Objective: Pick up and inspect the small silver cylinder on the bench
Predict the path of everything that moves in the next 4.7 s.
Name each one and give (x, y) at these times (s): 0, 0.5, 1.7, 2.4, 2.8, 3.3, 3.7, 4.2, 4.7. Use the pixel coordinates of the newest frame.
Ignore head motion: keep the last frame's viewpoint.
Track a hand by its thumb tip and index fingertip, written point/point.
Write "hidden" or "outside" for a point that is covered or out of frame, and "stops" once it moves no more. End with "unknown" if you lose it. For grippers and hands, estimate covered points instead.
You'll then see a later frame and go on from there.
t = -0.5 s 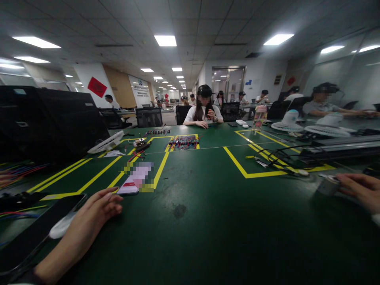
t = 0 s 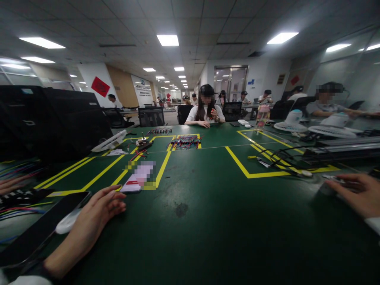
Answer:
small silver cylinder: (328, 188) (219, 197) (206, 198) (211, 199) (241, 183) (289, 185) (322, 186) stops
left hand: (122, 194)/(120, 186) (154, 199)/(154, 183) (208, 198)/(208, 186) (198, 205)/(201, 203) (164, 184)/(164, 182) (131, 193)/(128, 198) (135, 191)/(132, 195) stops
right hand: (326, 183)/(337, 178) (225, 193)/(226, 185) (208, 208)/(207, 190) (212, 208)/(209, 194) (241, 188)/(242, 177) unknown

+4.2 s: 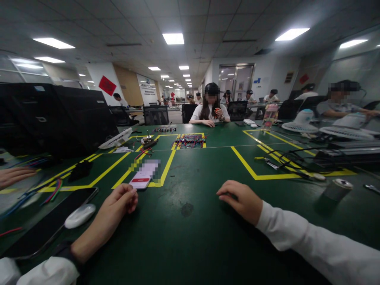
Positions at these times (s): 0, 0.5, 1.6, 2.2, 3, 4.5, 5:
small silver cylinder: (337, 190) (337, 190) (337, 190) (337, 190) (339, 190) (221, 199) (217, 204)
left hand: (138, 190)/(135, 194) (139, 188)/(136, 192) (138, 188)/(134, 192) (138, 188)/(134, 192) (139, 188)/(134, 192) (187, 195)/(187, 191) (219, 201)/(222, 198)
right hand: (222, 196)/(219, 195) (337, 180)/(342, 179) (340, 181)/(347, 180) (345, 184)/(345, 181) (328, 188)/(350, 176) (219, 212)/(218, 192) (216, 223)/(217, 198)

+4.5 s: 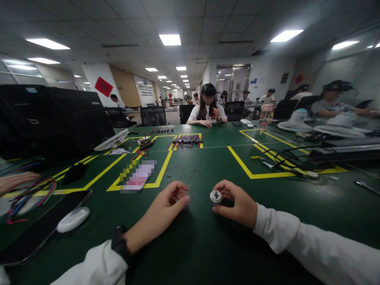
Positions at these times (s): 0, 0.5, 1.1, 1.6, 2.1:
small silver cylinder: (216, 199) (213, 203) (216, 205) (227, 193) (342, 180)
tiny metal nut: (216, 194) hidden hidden (203, 214) (203, 214)
left hand: (182, 195)/(182, 191) (214, 200)/(217, 197) (201, 202)/(205, 200) (170, 181)/(176, 174) (128, 194)/(125, 198)
right hand: (214, 211)/(214, 191) (211, 222)/(212, 198) (215, 220)/(213, 200) (228, 202)/(228, 187) (331, 185)/(346, 175)

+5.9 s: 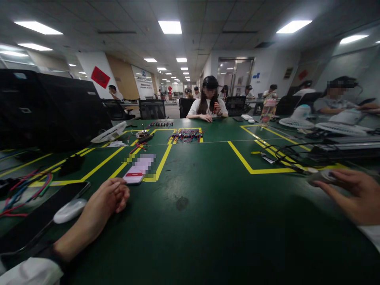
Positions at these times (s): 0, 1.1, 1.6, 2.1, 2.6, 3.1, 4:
small silver cylinder: hidden (214, 196) (211, 201) (221, 198) (227, 195) (320, 180) (328, 181)
tiny metal nut: hidden (215, 181) (212, 189) (208, 197) (205, 204) stops
left hand: (124, 182)/(126, 183) (205, 181)/(210, 179) (213, 194)/(217, 194) (204, 195)/(209, 197) (177, 175)/(182, 168) (132, 184)/(130, 185) (134, 184)/(131, 187)

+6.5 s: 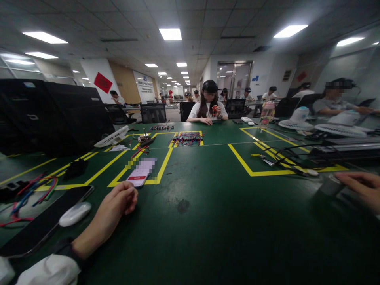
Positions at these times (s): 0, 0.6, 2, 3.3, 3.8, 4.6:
small silver cylinder: (331, 185) (331, 185) (214, 199) (216, 201) (223, 195) (335, 184)
left hand: (137, 188)/(134, 192) (136, 187)/(134, 192) (132, 190)/(130, 194) (201, 198)/(204, 198) (184, 181)/(188, 175) (147, 189)/(146, 193)
right hand: (338, 177)/(344, 179) (343, 180)/(341, 174) (216, 208)/(218, 192) (216, 215)/(212, 197) (223, 203)/(223, 189) (321, 182)/(339, 173)

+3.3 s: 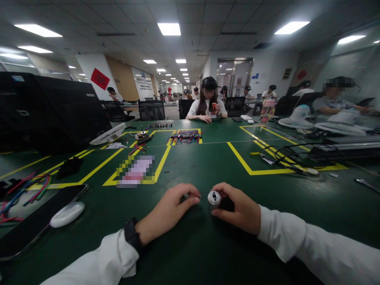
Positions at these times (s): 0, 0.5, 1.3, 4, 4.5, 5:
small silver cylinder: (214, 200) (222, 195) (334, 183) stops
left hand: (199, 197)/(202, 197) (181, 180)/(185, 174) (142, 188)/(141, 193) stops
right hand: (214, 215)/(211, 196) (221, 202)/(222, 188) (320, 180)/(339, 171) unknown

